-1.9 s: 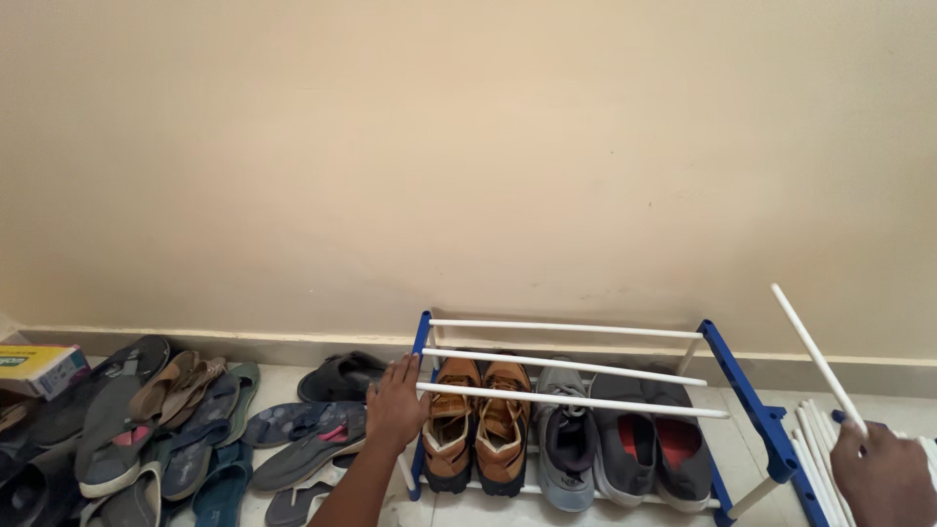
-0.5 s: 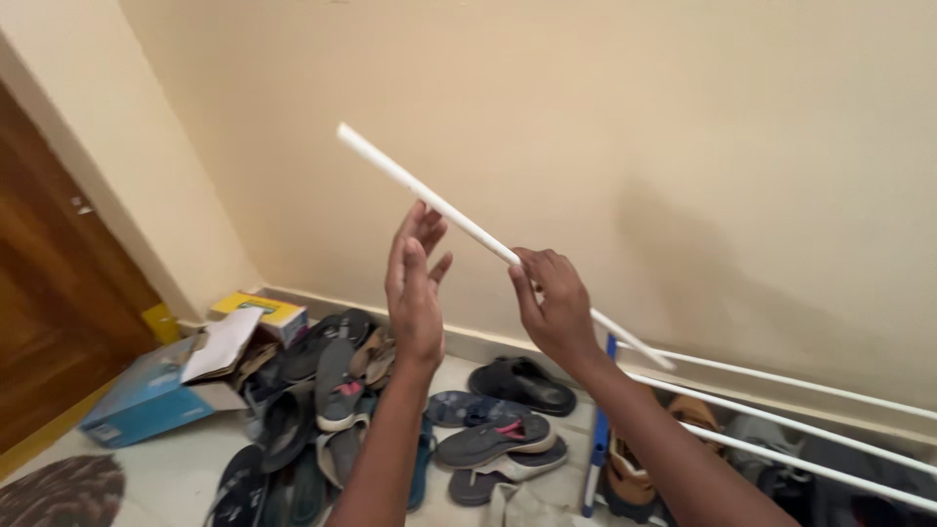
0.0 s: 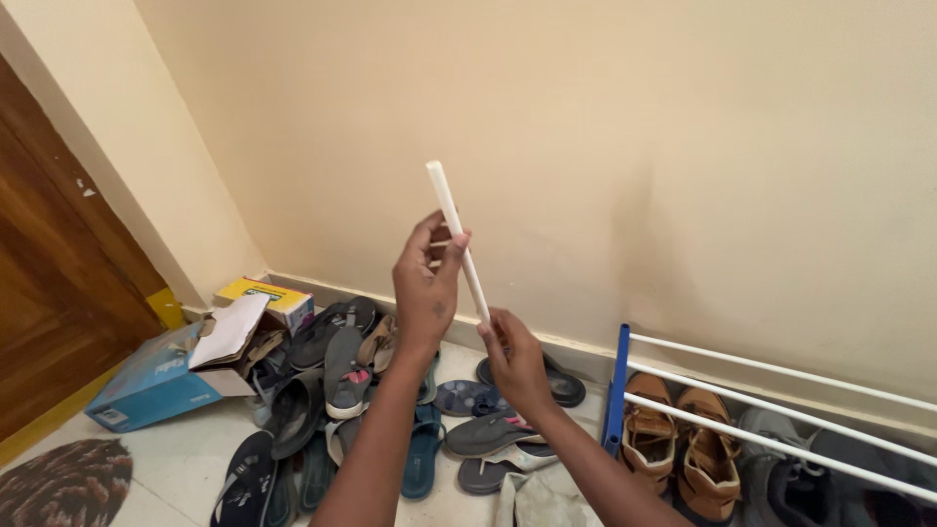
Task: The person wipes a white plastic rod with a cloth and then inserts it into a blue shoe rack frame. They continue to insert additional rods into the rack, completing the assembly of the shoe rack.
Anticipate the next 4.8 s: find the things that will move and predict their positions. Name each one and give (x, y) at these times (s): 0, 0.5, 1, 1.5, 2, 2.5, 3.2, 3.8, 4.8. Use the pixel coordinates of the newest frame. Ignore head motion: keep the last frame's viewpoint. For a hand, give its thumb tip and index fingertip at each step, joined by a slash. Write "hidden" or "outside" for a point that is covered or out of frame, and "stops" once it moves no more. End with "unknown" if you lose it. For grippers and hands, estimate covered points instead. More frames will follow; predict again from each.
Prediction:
white plastic rod: (473, 285) (497, 337) (507, 343) (504, 336) (544, 379) (558, 390) (547, 374) (543, 376) (550, 381)
beige cloth: (545, 501) (513, 500) (539, 509) (547, 435) (592, 360) (581, 358) (519, 383) (522, 389) (530, 380)
left hand: (465, 234)/(451, 210) (492, 276)/(470, 228) (514, 275)/(499, 220) (500, 229)/(495, 225) (552, 252)/(549, 246) (567, 266)/(561, 257) (564, 264)/(557, 264) (558, 270)/(554, 268) (561, 275)/(557, 271)
right hand: (480, 323)/(480, 311) (513, 499)/(505, 484) (525, 516)/(517, 504) (582, 433)/(583, 418) (619, 320)/(617, 310) (612, 309)/(609, 293) (543, 353)/(534, 342) (557, 328)/(562, 306) (572, 290)/(543, 279)

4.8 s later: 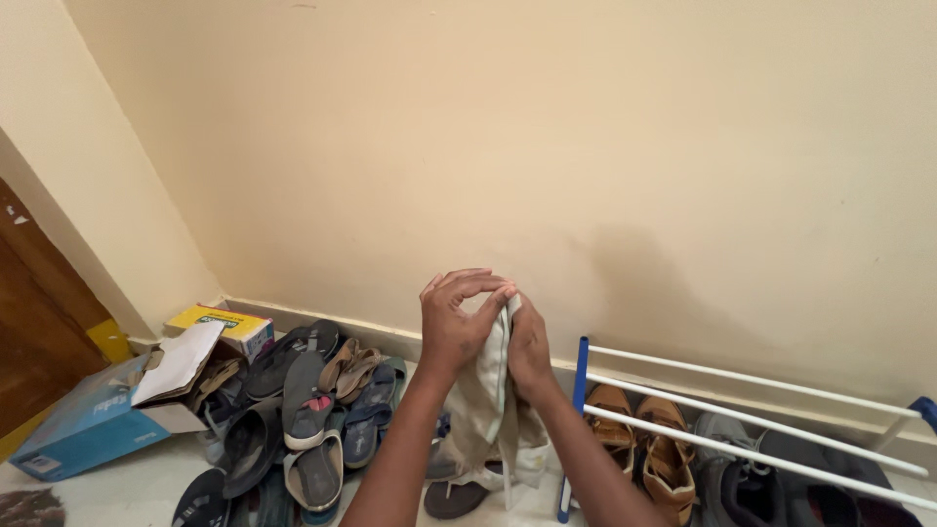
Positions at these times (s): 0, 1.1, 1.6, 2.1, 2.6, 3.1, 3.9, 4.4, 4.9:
white plastic rod: (507, 395) (506, 397) (504, 398) (504, 402) (500, 400) (493, 404) (486, 404) (481, 398) (480, 393)
beige cloth: (486, 395) (484, 414) (486, 418) (495, 381) (489, 391) (492, 416) (469, 411) (462, 428) (463, 420)
left hand: (511, 291)/(507, 286) (509, 301)/(507, 288) (514, 307)/(506, 275) (502, 324)/(505, 283) (488, 305)/(481, 290) (482, 301)/(485, 298) (479, 290)/(489, 286) (494, 279)/(508, 283) (485, 274)/(497, 277)
right hand: (525, 304)/(498, 294) (515, 337)/(501, 327) (520, 352)/(516, 336) (513, 285)/(499, 280) (521, 282)/(501, 284) (513, 310)/(491, 306) (508, 334)/(481, 330) (497, 346)/(499, 325) (495, 338)/(491, 320)

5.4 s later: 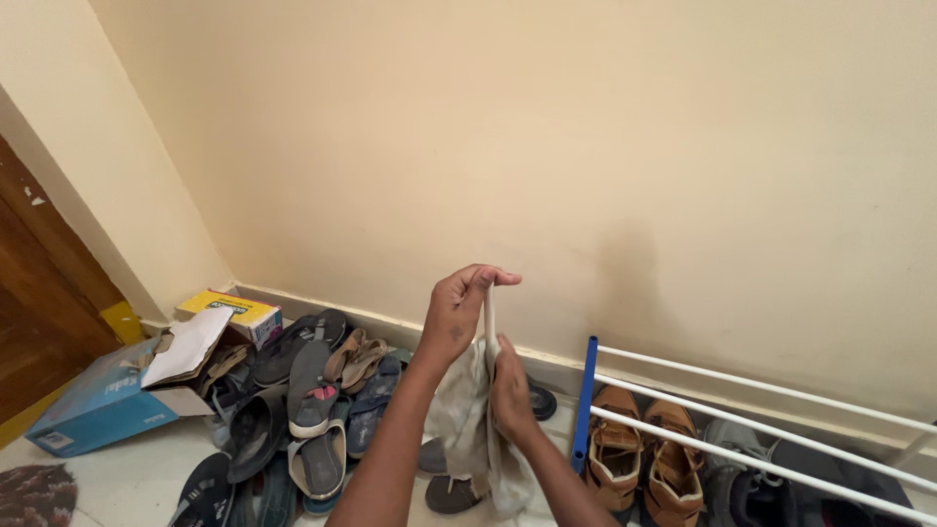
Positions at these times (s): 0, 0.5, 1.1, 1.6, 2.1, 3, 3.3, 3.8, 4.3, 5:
white plastic rod: (492, 392) (491, 391) (495, 393) (495, 399) (486, 402) (488, 400) (486, 403) (490, 405) (487, 403) (494, 415)
beige cloth: (468, 422) (469, 450) (476, 442) (466, 421) (467, 462) (465, 456) (464, 470) (470, 458) (461, 433) (483, 472)
left hand: (490, 267)/(511, 281) (487, 267)/(504, 293) (493, 289)/(496, 274) (491, 289)/(500, 282) (489, 291)/(487, 273) (483, 296)/(493, 278) (496, 313)/(490, 275) (487, 316)/(482, 278) (488, 316)/(484, 285) (499, 320)/(492, 288)
right hand: (506, 352)/(500, 333) (502, 391)/(487, 379) (498, 397)/(488, 388) (502, 359)/(493, 337) (493, 428)/(484, 425) (495, 406)/(489, 385) (496, 437)/(487, 422) (498, 416)/(491, 400) (495, 369)/(487, 351) (510, 416)/(501, 405)

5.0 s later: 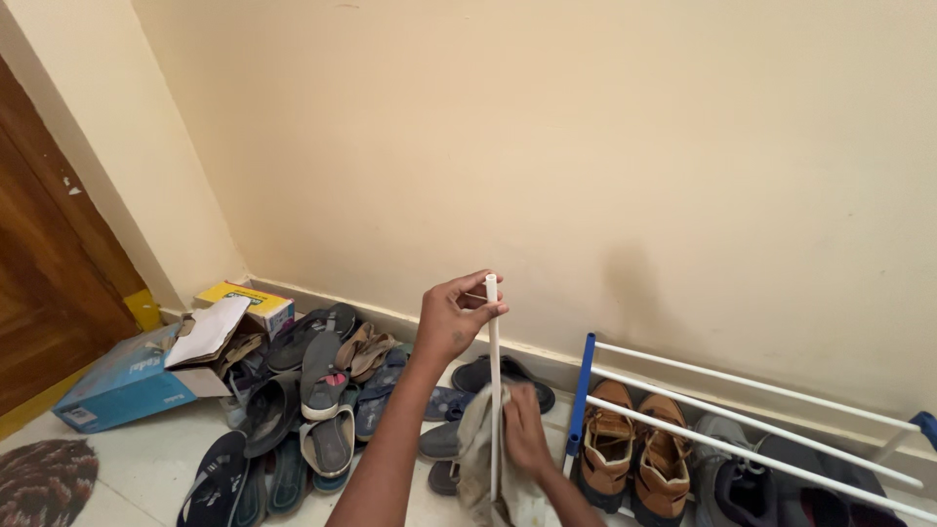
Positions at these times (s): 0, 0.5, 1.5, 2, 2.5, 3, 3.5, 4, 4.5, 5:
white plastic rod: (496, 392) (503, 393) (496, 386) (509, 382) (512, 383) (511, 382) (505, 385) (503, 388) (510, 384) (517, 390)
beige cloth: (483, 454) (494, 397) (502, 389) (520, 393) (531, 395) (525, 401) (518, 394) (519, 399) (525, 419) (530, 458)
left hand: (504, 306)/(498, 278) (518, 326)/(512, 302) (502, 294)/(499, 274) (495, 297)/(510, 280) (501, 331)/(509, 315) (495, 321)/(515, 332) (490, 294)/(512, 292) (486, 305)/(511, 309) (495, 340)/(515, 351) (503, 396)/(522, 405)
right hand: (510, 402)/(502, 393) (528, 289)/(534, 278) (511, 278)/(513, 277) (504, 281)/(501, 281) (515, 279)/(505, 285) (522, 280)/(514, 287) (511, 282)/(505, 282) (507, 282)/(498, 291) (524, 279)/(514, 276) (543, 280)/(534, 281)

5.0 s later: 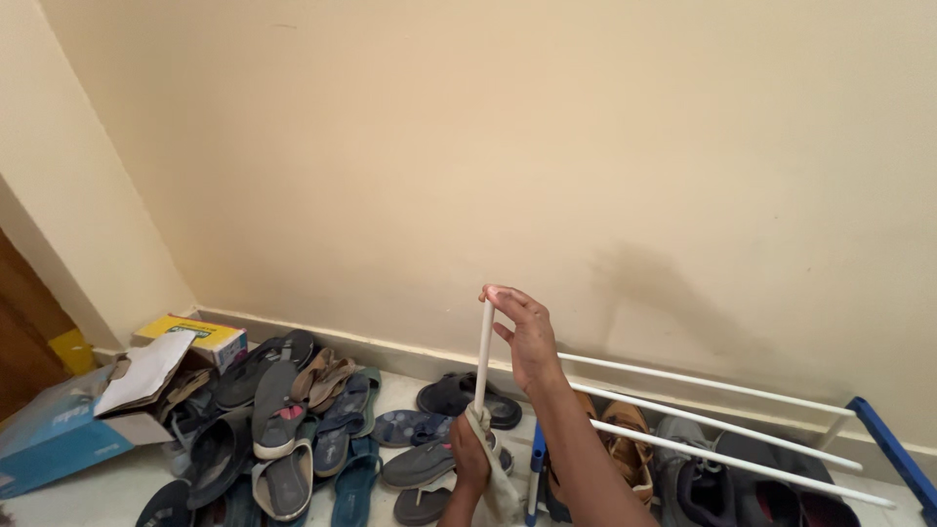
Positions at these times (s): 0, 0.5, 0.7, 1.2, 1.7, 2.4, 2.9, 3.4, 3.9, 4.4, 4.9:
white plastic rod: (479, 404) (477, 400) (478, 400) (472, 405) (461, 404) (462, 401) (452, 414) (452, 415) (459, 412) (463, 410) (466, 410)
beige cloth: (498, 471) (496, 435) (497, 406) (491, 418) (485, 439) (485, 461) (476, 429) (470, 431) (489, 484) (492, 479) (481, 427)
left hand: (467, 410)/(487, 417) (460, 352)/(479, 354) (459, 308)/(481, 313) (458, 319)/(482, 313) (453, 360)/(461, 352) (455, 404)/(468, 396) (433, 315)/(460, 325) (431, 324)/(451, 316) (452, 426)/(471, 436) (452, 426)/(471, 439) (449, 308)/(473, 312)
right hand: (495, 292)/(487, 294) (485, 290)/(476, 292) (483, 294)/(474, 295) (475, 300)/(467, 299) (461, 300)/(451, 303) (463, 299)/(453, 315) (447, 309)/(435, 315) (445, 308)/(430, 319) (460, 307)/(446, 323) (462, 304)/(452, 317) (467, 299)/(471, 309)

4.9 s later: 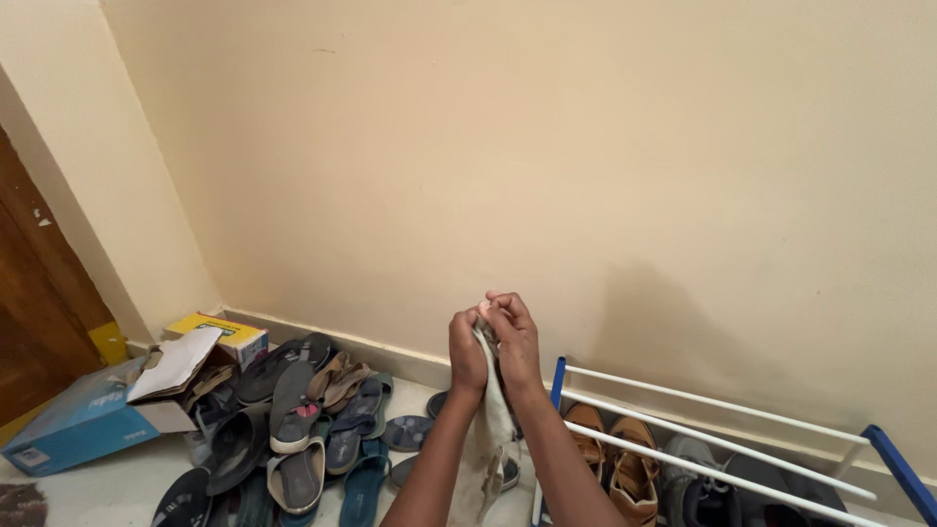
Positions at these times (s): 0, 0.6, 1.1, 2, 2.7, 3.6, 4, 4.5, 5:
white plastic rod: (480, 413) (478, 411) (473, 412) (467, 410) (471, 409) (464, 400) (463, 402) (463, 403) (471, 401)
beige cloth: (493, 432) (487, 440) (479, 441) (477, 431) (484, 447) (471, 439) (457, 473) (463, 469) (478, 425)
left hand: (468, 314)/(491, 320) (461, 316)/(485, 317) (448, 321)/(475, 331) (463, 309)/(470, 311) (460, 295)/(474, 311) (445, 287)/(452, 310) (449, 292)/(454, 314) (455, 292)/(460, 315) (472, 286)/(492, 306)
right hand: (487, 306)/(490, 316) (477, 307)/(484, 318) (466, 307)/(471, 320) (475, 306)/(468, 316) (487, 388)/(485, 400) (455, 379)/(476, 348) (458, 453)/(464, 429) (459, 418)/(474, 399) (487, 351)/(476, 360)

